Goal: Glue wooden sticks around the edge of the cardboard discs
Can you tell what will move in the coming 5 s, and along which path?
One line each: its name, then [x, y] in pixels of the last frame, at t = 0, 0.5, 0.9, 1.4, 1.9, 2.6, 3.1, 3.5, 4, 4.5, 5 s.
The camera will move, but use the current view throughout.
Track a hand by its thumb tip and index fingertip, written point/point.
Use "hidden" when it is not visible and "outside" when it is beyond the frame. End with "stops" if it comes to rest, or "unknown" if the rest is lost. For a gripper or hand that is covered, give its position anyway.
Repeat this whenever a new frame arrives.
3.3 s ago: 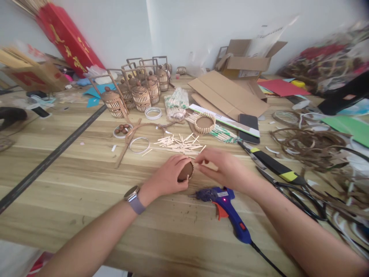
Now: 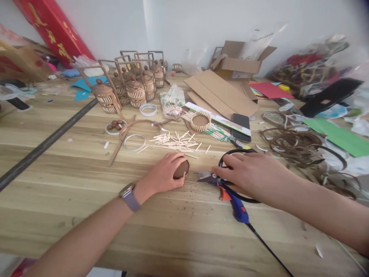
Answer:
black-handled scissors: [222, 177] [207, 171] [204, 169] [199, 166] [209, 178] [288, 216] [284, 211] stops
right hand: [225, 172]/[218, 171] [216, 168]/[211, 170] [214, 168]/[212, 172] [210, 172]/[212, 180] [223, 174]/[217, 177] [295, 217]/[279, 205] [211, 186]/[209, 189] [197, 182]/[196, 184] [200, 182]/[198, 185] [198, 201]/[201, 213] [228, 198]/[235, 199]

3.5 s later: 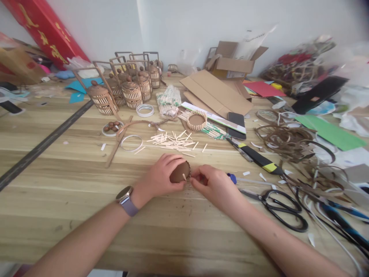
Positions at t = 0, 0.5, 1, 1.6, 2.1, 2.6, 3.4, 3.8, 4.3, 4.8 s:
blue hot glue gun: [232, 179] [232, 179] [232, 179] [227, 185] [244, 171] [231, 176] [212, 183] stops
right hand: [195, 180]/[194, 182] [198, 180]/[196, 182] [195, 199]/[199, 210] [225, 194]/[232, 195] [229, 188]/[231, 186] unknown

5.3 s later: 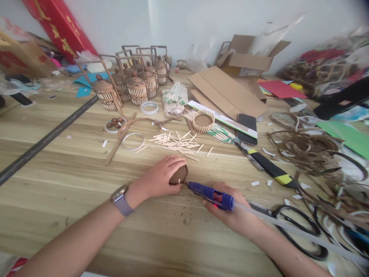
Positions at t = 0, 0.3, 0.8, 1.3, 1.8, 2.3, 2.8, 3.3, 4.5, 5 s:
blue hot glue gun: [215, 196] [215, 196] [215, 196] [216, 197] [217, 193] [236, 190] [231, 207] stops
small wooden stick: [209, 152] [209, 152] [209, 152] [209, 152] [209, 152] [209, 152] [209, 152] [208, 150] [184, 178] [183, 179]
right hand: [203, 198]/[209, 207] [204, 199]/[210, 207] [204, 198]/[209, 206] [204, 198]/[210, 206] [204, 195]/[207, 200] [227, 192]/[222, 201] [224, 176]/[234, 182] [210, 150]/[205, 149] [186, 178]/[185, 182] [184, 176]/[186, 181]

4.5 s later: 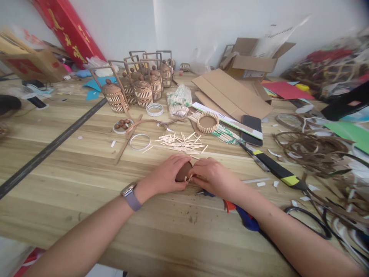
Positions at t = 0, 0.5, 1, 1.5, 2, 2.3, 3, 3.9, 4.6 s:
blue hot glue gun: [235, 208] [235, 208] [235, 208] [235, 208] [229, 194] [250, 176] [228, 188] [224, 188] [223, 189]
right hand: [192, 177]/[191, 181] [190, 176]/[192, 180] [190, 177]/[191, 181] [202, 171]/[201, 170] [238, 211]/[237, 207] [248, 195]/[251, 192] [214, 193]/[210, 191] [210, 192]/[207, 189] [209, 193]/[206, 188]

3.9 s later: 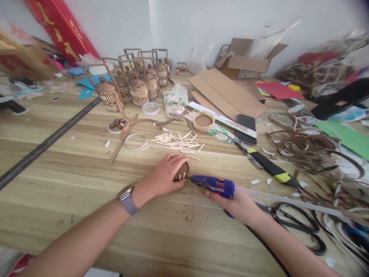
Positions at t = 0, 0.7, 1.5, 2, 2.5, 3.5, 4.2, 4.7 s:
blue hot glue gun: [218, 186] [218, 187] [224, 193] [224, 196] stops
small wooden stick: [194, 158] [194, 158] [194, 158] [194, 158] [199, 159] [186, 175] stops
right hand: [206, 191]/[202, 188] [205, 191]/[202, 187] [217, 192]/[229, 206] [199, 158]/[196, 157] [201, 162]/[197, 163] [189, 174]/[183, 180] [187, 174]/[184, 177] [231, 195]/[238, 200]

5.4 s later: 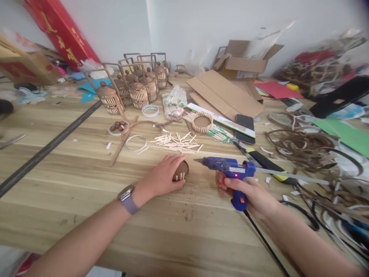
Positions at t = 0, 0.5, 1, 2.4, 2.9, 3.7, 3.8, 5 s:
blue hot glue gun: [232, 171] [220, 185] [216, 186] [217, 184] [229, 189] [230, 198] stops
small wooden stick: [199, 148] [199, 148] [199, 148] [199, 148] [199, 148] [196, 147] [198, 146] [189, 176]
right hand: [223, 181]/[220, 183] [209, 191]/[208, 189] [207, 191]/[206, 187] [206, 189]/[204, 185] [222, 185]/[226, 199] [199, 149]/[194, 148] [202, 150]/[196, 149] [191, 177]/[190, 180]

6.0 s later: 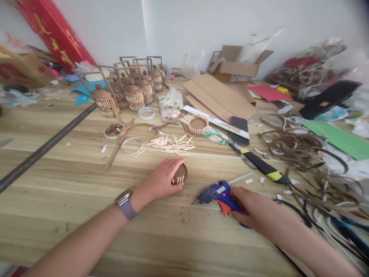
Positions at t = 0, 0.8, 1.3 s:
blue hot glue gun: [222, 195] [223, 184] [216, 188]
right hand: [234, 211]/[232, 208] [210, 191]/[211, 194] [207, 194]/[207, 195]

